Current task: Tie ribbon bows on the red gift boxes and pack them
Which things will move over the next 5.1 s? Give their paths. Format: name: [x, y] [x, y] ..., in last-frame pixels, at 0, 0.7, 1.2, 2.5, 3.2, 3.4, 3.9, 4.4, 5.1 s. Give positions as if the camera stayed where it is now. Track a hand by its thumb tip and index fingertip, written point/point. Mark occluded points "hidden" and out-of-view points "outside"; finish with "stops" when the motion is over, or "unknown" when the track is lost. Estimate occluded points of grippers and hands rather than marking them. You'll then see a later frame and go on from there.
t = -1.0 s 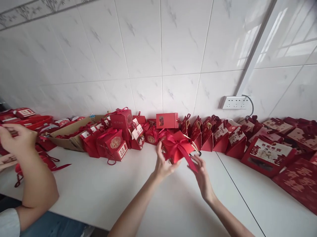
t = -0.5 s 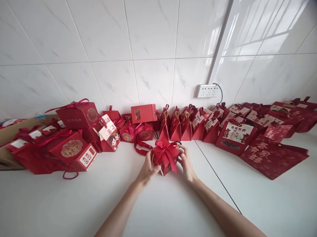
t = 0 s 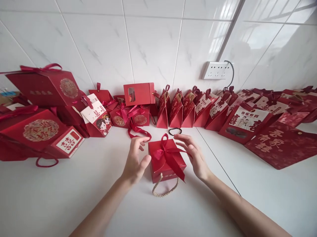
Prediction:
small red gift box with ribbon bow and rope handles: [165, 160] [177, 174] [177, 176] [169, 176] [170, 174] [170, 173] [169, 173] [166, 169] [164, 167]
left hand: [151, 154]/[149, 141] [163, 167]/[161, 162] [161, 158]/[155, 164] [158, 158]/[148, 166] [158, 160]/[147, 168] [159, 161]/[146, 168] [160, 160]/[146, 167] [156, 154]/[149, 156] [160, 162]/[160, 151]
right hand: [188, 145]/[176, 140] [179, 151]/[179, 152] [185, 150]/[183, 151] [188, 176]/[192, 172] [190, 175]/[191, 169] [191, 175]/[194, 169] [191, 165]/[186, 159] [182, 159]/[183, 157] [179, 159]/[181, 158]

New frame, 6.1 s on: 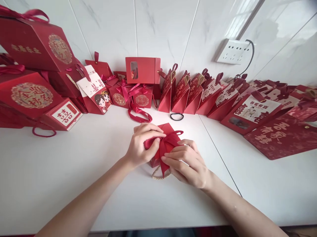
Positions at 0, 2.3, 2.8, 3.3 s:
left hand: [159, 138]/[166, 139] [156, 136]/[156, 134] [153, 135]/[156, 134] [152, 133]/[156, 132]
right hand: [169, 162]/[162, 162] outside outside unknown

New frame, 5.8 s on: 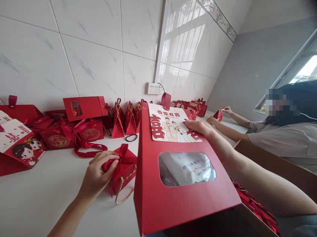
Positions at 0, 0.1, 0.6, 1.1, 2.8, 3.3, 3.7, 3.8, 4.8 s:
red window gift bag with wedding couple card: [181, 161] [180, 161] [174, 153] [175, 151] [216, 131] [211, 126] stops
right hand: [180, 121]/[171, 129] [180, 121]/[175, 128] [185, 120]/[178, 120] [187, 121]/[180, 118] [217, 133]/[218, 136] [204, 149]/[206, 148] unknown

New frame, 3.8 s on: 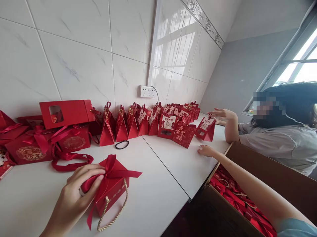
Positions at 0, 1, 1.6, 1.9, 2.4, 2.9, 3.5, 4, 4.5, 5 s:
small red gift box with ribbon bow and rope handles: [110, 184] [110, 184] [111, 186] [110, 184] [110, 184] [110, 182] [108, 174] [108, 175] [105, 176] [106, 177]
left hand: [102, 175]/[104, 174] [101, 175]/[104, 174] [100, 175]/[105, 174] [99, 175]/[101, 171] [89, 170]/[68, 197] [93, 171]/[79, 189] [92, 169]/[85, 182] [89, 168]/[91, 175] [88, 169]/[84, 181] [88, 171]/[82, 178]
right hand: [196, 150]/[197, 148] [125, 168]/[127, 160] [96, 167]/[114, 169] [102, 162]/[112, 165] [114, 157]/[121, 164] [119, 164]/[120, 162] [121, 159]/[125, 156] [112, 168]/[109, 162] [98, 194]/[97, 178] [103, 186]/[103, 184]

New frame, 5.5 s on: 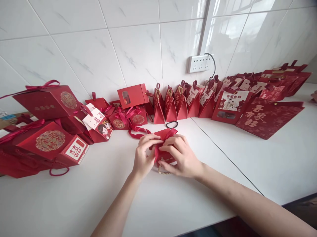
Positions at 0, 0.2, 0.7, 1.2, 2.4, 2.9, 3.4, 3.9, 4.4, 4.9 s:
small red gift box with ribbon bow and rope handles: [163, 147] [163, 145] [162, 146] [162, 151] [167, 153] [170, 153] [175, 160] [175, 158] [175, 160] [166, 151]
left hand: [157, 145]/[164, 144] [157, 145]/[166, 145] [156, 145]/[164, 141] [150, 143]/[159, 139] [164, 148]/[165, 148] [166, 150]/[169, 149] [171, 155]/[176, 156] [169, 153]/[173, 155] [171, 156]/[175, 160] [157, 142]/[151, 138]
right hand: [161, 157]/[161, 151] [162, 153]/[161, 153] [164, 153]/[161, 155] [166, 155]/[160, 156] [173, 146]/[187, 151] [182, 139]/[187, 148] [169, 138]/[174, 144] [178, 139]/[179, 137] [169, 140]/[185, 144] [169, 135]/[175, 137]

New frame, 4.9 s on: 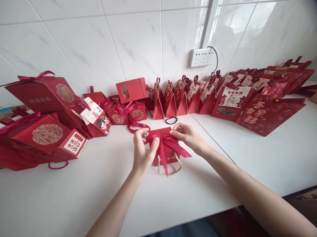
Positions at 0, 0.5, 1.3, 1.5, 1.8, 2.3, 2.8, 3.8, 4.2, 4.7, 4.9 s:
small red gift box with ribbon bow and rope handles: [164, 146] [162, 144] [162, 141] [161, 139] [160, 138] stops
left hand: [155, 138]/[150, 133] [148, 134]/[143, 144] [147, 135]/[144, 145] [146, 135]/[144, 143] [145, 132]/[144, 139] [162, 148]/[163, 149] [164, 149]/[167, 149] [165, 153]/[168, 152] [164, 152]/[165, 152] [145, 137]/[144, 138] [142, 134]/[141, 135]
right hand: [168, 131]/[173, 133] [170, 130]/[173, 132] [173, 128]/[176, 130] [170, 134]/[172, 128] [163, 152]/[164, 121] [162, 150]/[169, 121] [161, 154]/[170, 120] stops

